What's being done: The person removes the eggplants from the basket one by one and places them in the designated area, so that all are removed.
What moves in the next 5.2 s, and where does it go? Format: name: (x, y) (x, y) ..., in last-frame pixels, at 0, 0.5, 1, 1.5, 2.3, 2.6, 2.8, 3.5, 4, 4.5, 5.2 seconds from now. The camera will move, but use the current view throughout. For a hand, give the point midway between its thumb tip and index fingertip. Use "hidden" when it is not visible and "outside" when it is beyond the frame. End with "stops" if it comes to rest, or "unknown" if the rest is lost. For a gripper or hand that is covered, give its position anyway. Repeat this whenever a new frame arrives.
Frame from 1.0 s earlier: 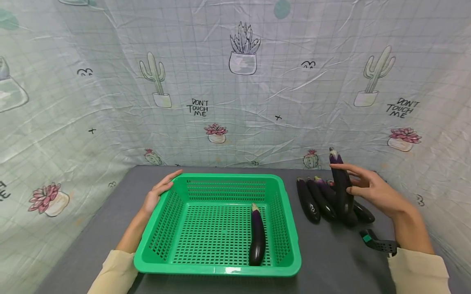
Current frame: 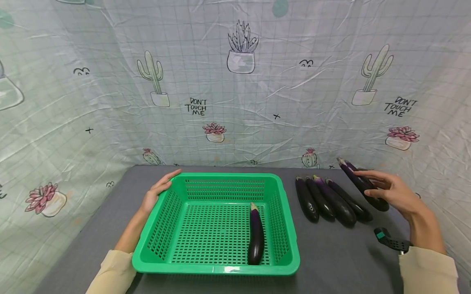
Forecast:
dark purple eggplant: (364, 185) (366, 193) (362, 197) (361, 197) (359, 198) stops
right hand: (358, 182) (358, 190) (358, 193) (358, 193) (356, 194) (356, 195) (355, 195) (355, 194) (355, 189) (349, 176) (337, 169)

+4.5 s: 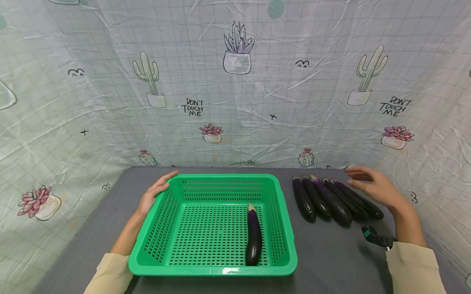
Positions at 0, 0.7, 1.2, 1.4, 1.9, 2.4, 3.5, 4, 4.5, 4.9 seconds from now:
dark eggplant with pale green stem: (254, 236) (254, 236) (254, 236) (254, 236) (254, 236) (254, 236) (254, 236) (250, 236) (239, 238) (237, 231)
right hand: (345, 176) (333, 169) (316, 169) (308, 171) (287, 178) (252, 194) (239, 221) (234, 226) (225, 230) (221, 226)

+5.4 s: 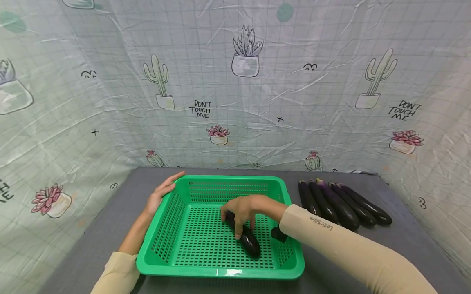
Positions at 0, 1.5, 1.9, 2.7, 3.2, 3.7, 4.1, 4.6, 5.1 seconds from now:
dark eggplant with pale green stem: (243, 233) (251, 214) (260, 205) (281, 194) (307, 189) (341, 188) (350, 190) (368, 186) (379, 183)
right hand: (228, 232) (238, 211) (246, 201) (270, 189) (301, 187) (332, 180) (348, 183) (370, 177) (377, 179)

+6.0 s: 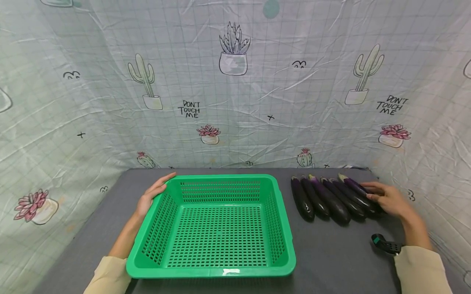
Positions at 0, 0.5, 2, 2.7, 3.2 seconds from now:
right hand: (363, 190) (363, 191) (363, 191) (364, 191) (367, 180)

